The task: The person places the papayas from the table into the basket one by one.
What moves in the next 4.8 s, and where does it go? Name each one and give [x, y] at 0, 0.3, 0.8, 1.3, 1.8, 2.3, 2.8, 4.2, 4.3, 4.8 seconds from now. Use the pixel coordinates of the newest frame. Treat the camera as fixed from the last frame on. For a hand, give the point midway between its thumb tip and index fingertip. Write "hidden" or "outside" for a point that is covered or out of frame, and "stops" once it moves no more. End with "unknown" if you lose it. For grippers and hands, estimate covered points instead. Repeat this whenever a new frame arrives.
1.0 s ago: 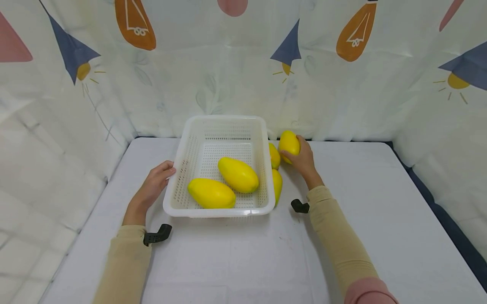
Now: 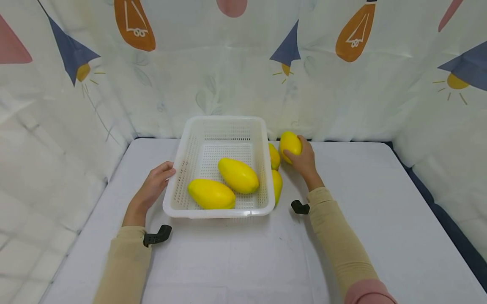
large yellow papaya: [291, 146] [291, 146] [290, 145] [290, 145] [290, 145] [290, 143] [289, 141] [285, 138] stops
right hand: [286, 143] [286, 142] [286, 141] [286, 142] [286, 142] [285, 139] [285, 138] [280, 135] stops

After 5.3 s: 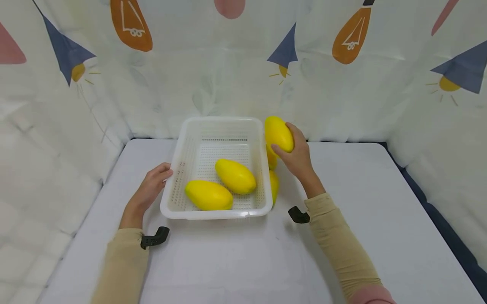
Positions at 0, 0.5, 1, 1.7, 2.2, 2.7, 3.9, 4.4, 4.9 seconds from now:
large yellow papaya: [279, 135] [273, 135] [272, 134] [265, 137] [260, 139] [258, 140] [251, 144] [243, 153] [229, 144]
right hand: [272, 134] [267, 133] [266, 132] [259, 135] [253, 138] [251, 139] [243, 143] [239, 149] [246, 147]

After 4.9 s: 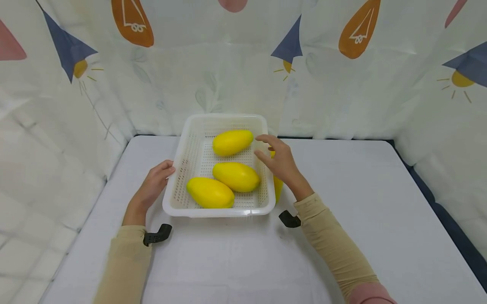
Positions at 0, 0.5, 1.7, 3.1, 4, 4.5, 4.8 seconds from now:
right hand: [248, 145] [252, 144] [262, 142] [267, 145] [266, 147] stops

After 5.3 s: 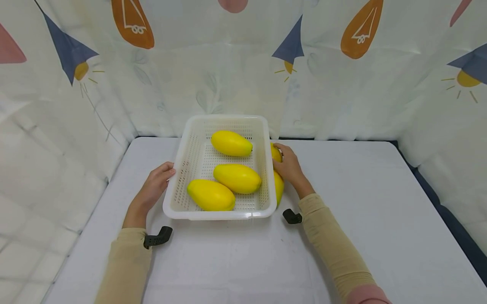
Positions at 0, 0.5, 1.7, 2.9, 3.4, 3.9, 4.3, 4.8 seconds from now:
right hand: [265, 151] [264, 150] [268, 149] [271, 148] stops

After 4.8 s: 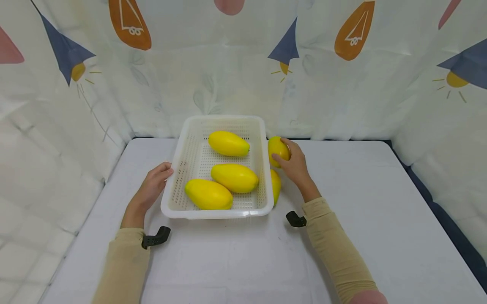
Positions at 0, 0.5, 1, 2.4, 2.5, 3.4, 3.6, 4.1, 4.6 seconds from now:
small darker yellow papaya: [278, 150] [278, 150] [278, 148] [278, 144] [278, 144] [273, 142] [272, 142] [268, 141] [261, 143]
right hand: [270, 146] [270, 145] [271, 143] [270, 138] [270, 138] [265, 137] [264, 137] [259, 138] [252, 140]

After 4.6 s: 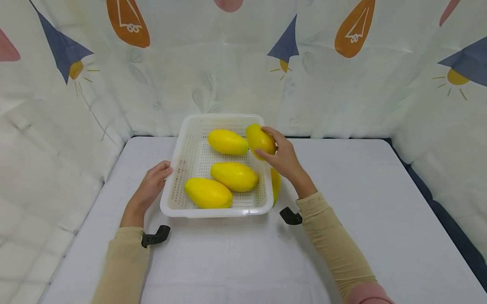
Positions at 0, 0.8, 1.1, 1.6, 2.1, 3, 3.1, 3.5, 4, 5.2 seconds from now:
small darker yellow papaya: [260, 141] [235, 156] stops
right hand: [252, 138] [251, 141] [254, 142] [258, 145] [261, 147] [263, 151] [263, 152] [263, 154] [265, 156] [266, 163]

